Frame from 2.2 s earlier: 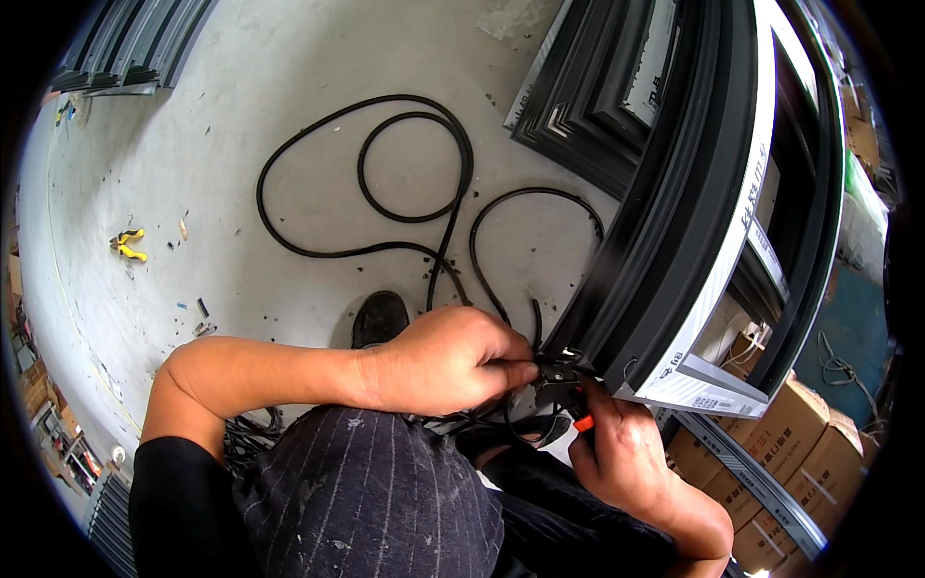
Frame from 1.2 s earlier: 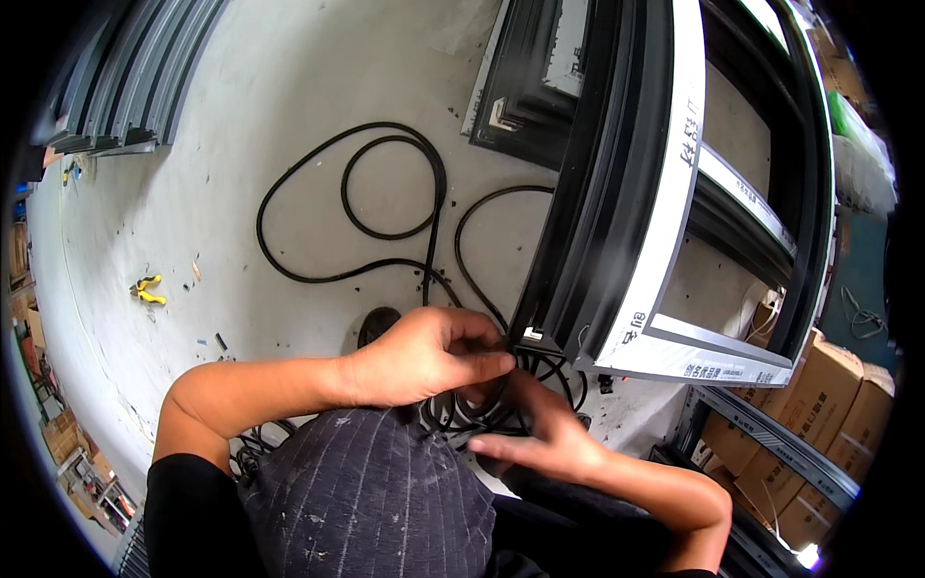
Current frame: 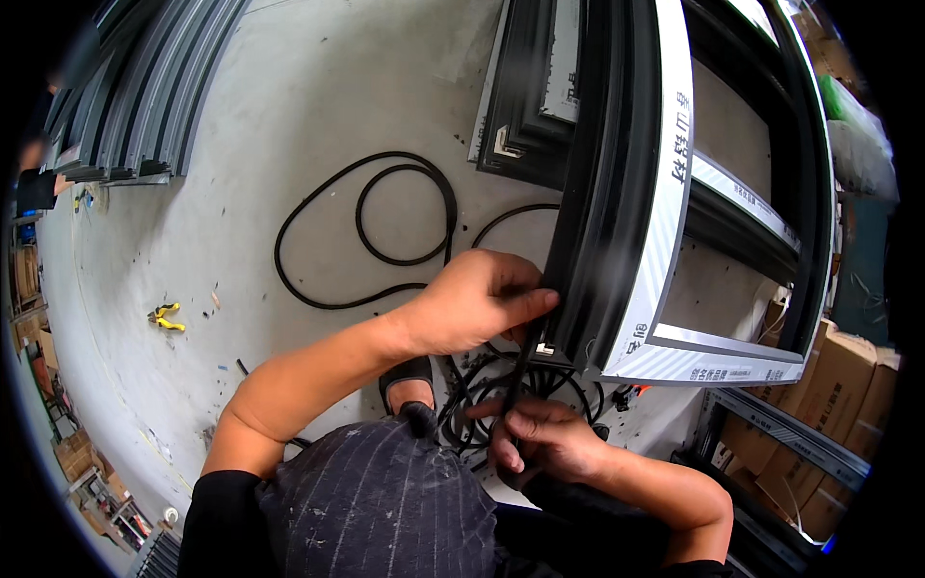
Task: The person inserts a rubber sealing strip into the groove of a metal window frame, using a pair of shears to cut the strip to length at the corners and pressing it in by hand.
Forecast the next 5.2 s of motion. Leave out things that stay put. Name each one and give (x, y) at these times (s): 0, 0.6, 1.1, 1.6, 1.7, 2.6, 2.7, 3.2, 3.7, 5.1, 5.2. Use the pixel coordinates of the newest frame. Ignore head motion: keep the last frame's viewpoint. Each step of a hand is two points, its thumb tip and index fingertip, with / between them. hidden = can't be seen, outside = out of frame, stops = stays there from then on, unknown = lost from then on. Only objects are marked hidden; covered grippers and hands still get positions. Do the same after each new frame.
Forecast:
dark metal window frame with white film: (672, 195) (672, 195) (710, 94) (697, 167) (695, 168) (696, 179) (692, 173) (695, 190) stops
orange-handled shears: (627, 394) (627, 394) (627, 394) (627, 394) (627, 394) (627, 394) (627, 394) (627, 394) (627, 394) (627, 394) (711, 401)
long black rubber sealing strip: (506, 383) (422, 294) (487, 414) (527, 421) (527, 421) (581, 412) (600, 413) (637, 411) (689, 455) (638, 436) (636, 434)
left hand: (557, 304)/(538, 318) (533, 348)/(522, 340) (524, 340)/(516, 339) (522, 374)/(514, 369) (523, 374)/(514, 368) (489, 314)/(478, 308) (453, 264)/(441, 265) (405, 238)/(383, 259) (689, 424)/(718, 397) (648, 406)/(634, 398) (648, 405)/(634, 398)
right hand: (511, 412)/(470, 416) (502, 403)/(484, 414) (599, 451)/(600, 416) (616, 422)/(618, 404) (618, 417)/(618, 404) (638, 403)/(642, 386) (664, 403)/(673, 388) (712, 376)/(722, 365) (707, 384)/(716, 376) (645, 392)/(647, 379) (659, 408)/(662, 398)

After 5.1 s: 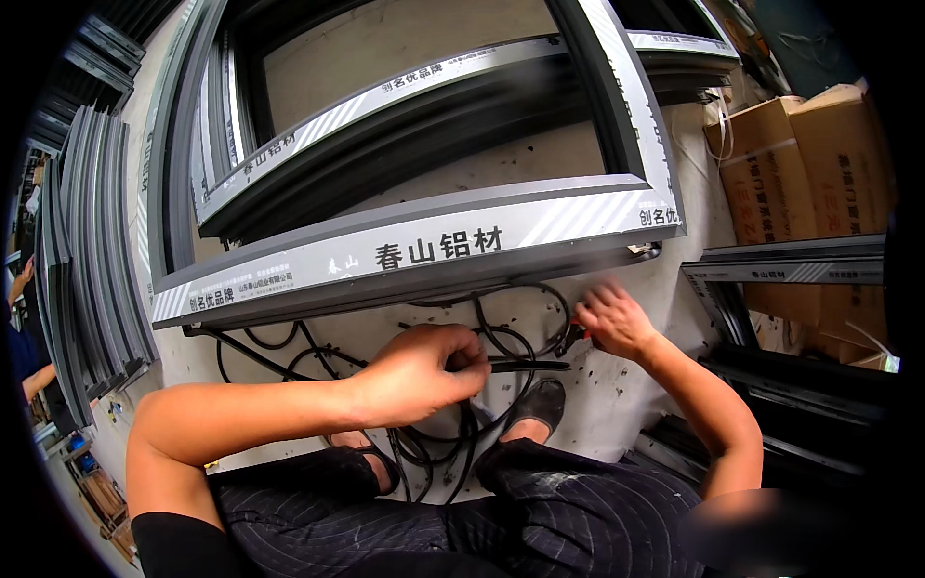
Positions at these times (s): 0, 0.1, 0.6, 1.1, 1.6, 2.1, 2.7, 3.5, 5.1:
orange-handled shears: (572, 335) (627, 311) (510, 394) (493, 371) (493, 366) (486, 378) (479, 390) stops
long black rubber sealing strip: (462, 419) (459, 419) (431, 413) (429, 421) (430, 424) (414, 411) stops
cut length of black rubber strip: hidden hidden hidden hidden hidden (330, 359) (349, 321) (344, 316) (339, 312)
left hand: (482, 374)/(473, 370) (485, 373)/(475, 369) (486, 338)/(474, 337) (480, 352)/(468, 350) (468, 368)/(455, 361) (493, 388)/(489, 375) (300, 396)/(302, 382) (238, 320)/(250, 321) (309, 315)/(324, 306)
right hand: (595, 326)/(587, 312) (634, 330)/(630, 318) (522, 424)/(522, 400) (490, 387)/(496, 371) (501, 381)/(501, 359) (506, 390)/(512, 364) (465, 319)/(466, 305) (499, 297)/(494, 278) (394, 318)/(365, 293)

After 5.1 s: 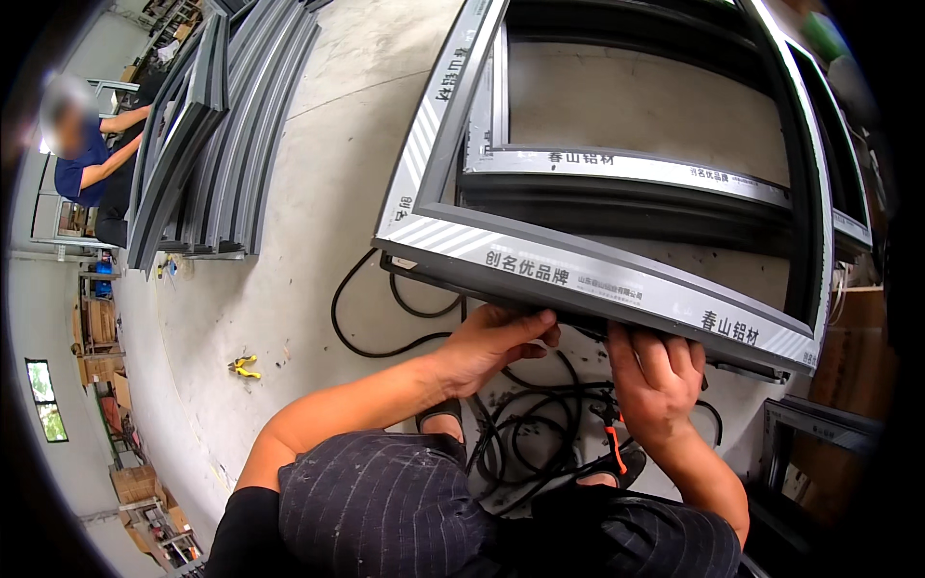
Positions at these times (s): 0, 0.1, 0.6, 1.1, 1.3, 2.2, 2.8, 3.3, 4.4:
cut length of black rubber strip: (581, 327) (586, 327) (587, 325) (619, 339) (636, 344) (656, 353) (663, 352) (669, 353) (709, 361)
left hand: (548, 316)/(556, 313) (552, 313)/(559, 309) (570, 326)/(581, 313) (554, 315)/(568, 312) (579, 331)/(587, 326) (639, 347)/(644, 347) (652, 346)/(650, 350) (660, 349)/(661, 347) (666, 384)/(693, 361)
right hand: (630, 353)/(623, 325) (625, 351)/(621, 327) (610, 360)/(605, 330) (599, 399)/(591, 380) (620, 393)/(625, 372) (687, 355)/(649, 372) (690, 353)/(658, 371) (683, 354)/(659, 371) (718, 389)/(726, 365)

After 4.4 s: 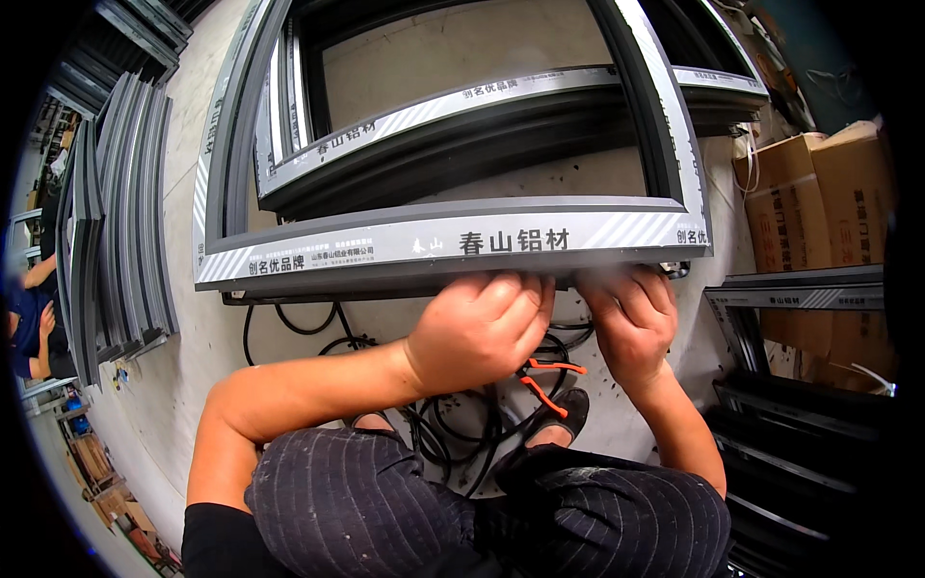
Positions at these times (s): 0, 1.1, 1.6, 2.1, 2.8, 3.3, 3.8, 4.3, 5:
dark metal window frame with white film: (448, 123) (448, 123) (448, 123) (448, 123) (451, 109) (451, 102) (453, 77) (450, 65) (454, 56)
cut length of black rubber strip: (564, 280) (562, 281) (537, 288) hidden hidden hidden hidden hidden hidden
left hand: (517, 323)/(539, 288) (511, 325)/(536, 287) (478, 319)/(504, 285) (442, 326)/(472, 299) (590, 305)/(637, 256) (570, 275)/(641, 201) (573, 279)/(640, 206) (579, 279)/(635, 207) (597, 288)/(646, 220)
right hand: (596, 306)/(590, 278) (596, 314)/(593, 294) (577, 278)/(570, 293) (597, 278)/(592, 282) (679, 189)/(679, 189) (671, 209)/(673, 207) (681, 202)/(680, 207) (655, 161)/(658, 171) (662, 184)/(657, 192)

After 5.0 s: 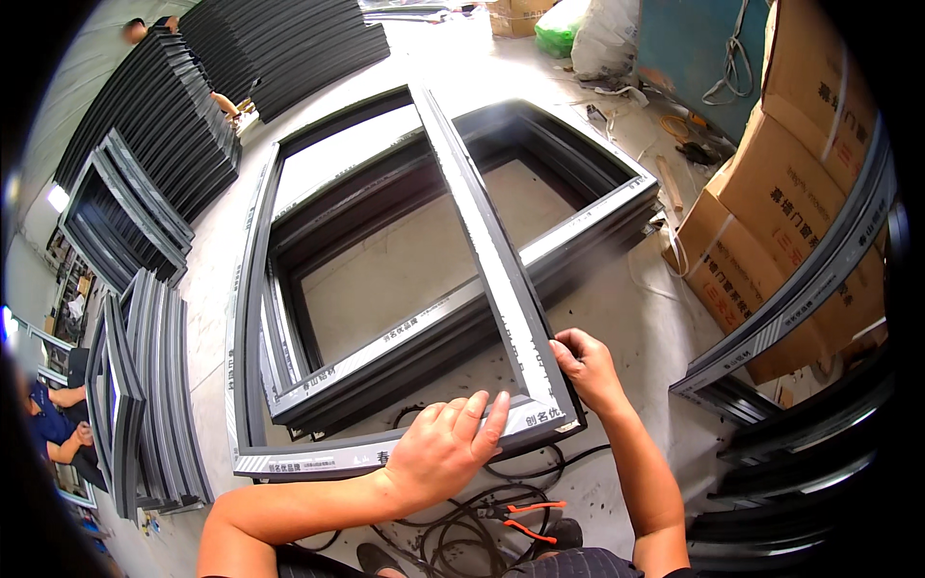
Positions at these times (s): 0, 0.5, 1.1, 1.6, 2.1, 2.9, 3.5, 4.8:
dark metal window frame with white film: (390, 282) (353, 289) (394, 288) (418, 272) (444, 291) (445, 301) (409, 309) (442, 218)
left hand: (492, 451)/(503, 399) (356, 473)/(340, 434) (550, 449)/(530, 423) (350, 347)/(336, 319) (324, 325)/(337, 336) (293, 336)/(301, 345) (286, 326)/(290, 328) (165, 313)/(222, 317)
right hand: (551, 345)/(555, 350) (604, 379)/(594, 384) (464, 539)/(472, 539) (489, 541)/(499, 541) (536, 545)/(544, 537) (456, 474)/(451, 408) (448, 465)/(454, 408) (560, 482)/(579, 441)

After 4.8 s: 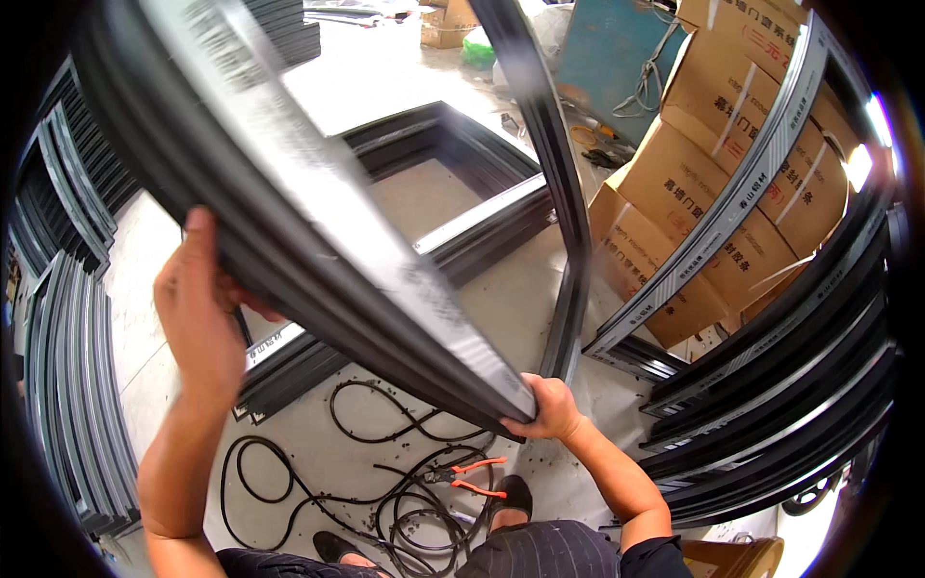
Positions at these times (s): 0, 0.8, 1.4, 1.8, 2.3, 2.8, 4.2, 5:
dark metal window frame with white film: (390, 188) (721, 182) (486, 259) stops
long black rubber sealing strip: (405, 499) (405, 499) (405, 499) (401, 474) (394, 469) (347, 491) (351, 468) (346, 512)
left hand: (184, 215)/(233, 230) (700, 434)/(718, 362) (367, 419)/(360, 404) (353, 451)/(352, 447) (361, 444)/(360, 441) (374, 422)/(373, 417) (198, 290)/(214, 291) (131, 301)/(143, 300)
right hand: (504, 420)/(515, 378) (643, 412)/(649, 400) (492, 444)/(490, 432) (523, 392)/(523, 383) (574, 375)/(570, 374) (565, 341)/(559, 342) (226, 309)/(214, 305) (363, 433)/(353, 432)

